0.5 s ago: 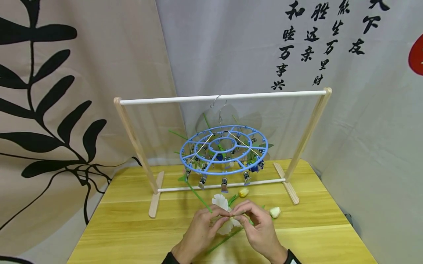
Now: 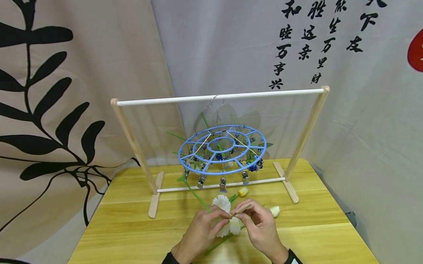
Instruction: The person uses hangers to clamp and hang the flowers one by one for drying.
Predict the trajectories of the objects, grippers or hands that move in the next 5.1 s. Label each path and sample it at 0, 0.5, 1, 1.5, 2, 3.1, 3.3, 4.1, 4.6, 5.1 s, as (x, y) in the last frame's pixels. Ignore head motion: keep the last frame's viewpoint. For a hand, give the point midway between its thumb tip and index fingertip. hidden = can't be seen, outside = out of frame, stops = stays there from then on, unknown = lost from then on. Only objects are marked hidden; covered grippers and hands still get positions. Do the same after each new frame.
large white flower with thin stem: (226, 216) (224, 215) (217, 214) (212, 213) (210, 215) (203, 213) (203, 213) (203, 210) (203, 209) (202, 204)
left hand: (227, 220) (224, 218) (218, 215) (213, 214) (210, 211) (202, 185) (199, 181) (203, 179) stops
right hand: (235, 213) (236, 210) (236, 209) (233, 208) (232, 207) (226, 204) (225, 204) (224, 200) (223, 197) (223, 193)

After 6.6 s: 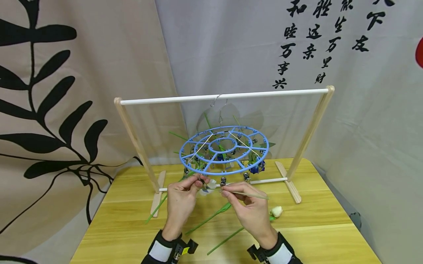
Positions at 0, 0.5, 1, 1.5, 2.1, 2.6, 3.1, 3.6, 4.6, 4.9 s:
large white flower with thin stem: (208, 188) (208, 188) (205, 188) (204, 188) (182, 178) stops
left hand: (202, 178) (205, 178) (203, 176) (198, 176) (195, 182) (200, 181) (197, 178) (189, 172) (178, 166) (176, 168)
right hand: (222, 192) (222, 192) (221, 193) (224, 196) (231, 206) (230, 218) (230, 232) (230, 234) (231, 232) (230, 226)

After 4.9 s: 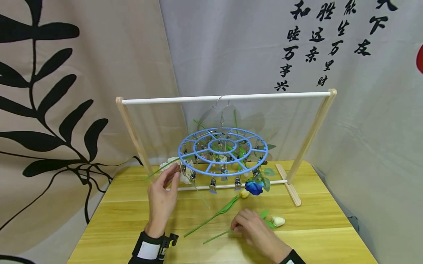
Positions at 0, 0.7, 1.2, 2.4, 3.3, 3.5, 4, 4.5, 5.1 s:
white tulip with green stem: (247, 227) (247, 215) (243, 208) (249, 204) (248, 202) (249, 202) (246, 199) (242, 197) (235, 196)
left hand: (176, 169) (189, 201) (222, 210) (230, 203) (232, 184) (231, 182) (229, 183) (225, 183) (224, 185)
right hand: (230, 228) (238, 212) (247, 202) (244, 202) (244, 201) (244, 201) (241, 197) (239, 195) (234, 197)

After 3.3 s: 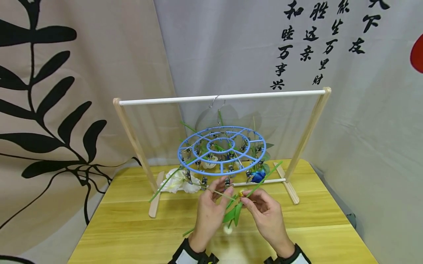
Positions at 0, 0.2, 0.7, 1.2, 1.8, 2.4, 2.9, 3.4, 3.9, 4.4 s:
white tulip with green stem: (243, 199) (243, 200) (240, 196) (235, 194) (227, 194) (223, 194) (221, 191) (187, 185) stops
yellow tulip with green stem: (230, 202) (230, 202) (230, 202) (230, 202) (230, 202) (230, 202) (230, 202) (230, 202) (230, 202) (213, 210)
left hand: (229, 183) (228, 181) (226, 181) (222, 182) (220, 184) (218, 183) (218, 181) (211, 179) (199, 175) (191, 171)
right hand: (241, 199) (241, 200) (238, 196) (236, 193) (230, 195) (226, 195) (226, 193) (225, 198) (220, 214) (210, 218)

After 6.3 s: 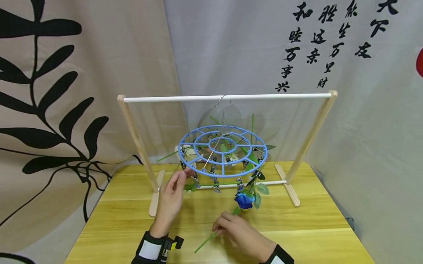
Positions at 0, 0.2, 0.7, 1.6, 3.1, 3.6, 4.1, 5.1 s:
yellow tulip with green stem: (227, 222) (229, 220) (241, 209) (242, 201) (228, 193) (226, 191) (224, 191) (221, 188)
left hand: (186, 171) (183, 177) (194, 198) (214, 182) (209, 180) (211, 181) (212, 182) (206, 179)
right hand: (212, 230) (217, 226) (233, 210) (244, 192) (230, 192) (229, 193) stops

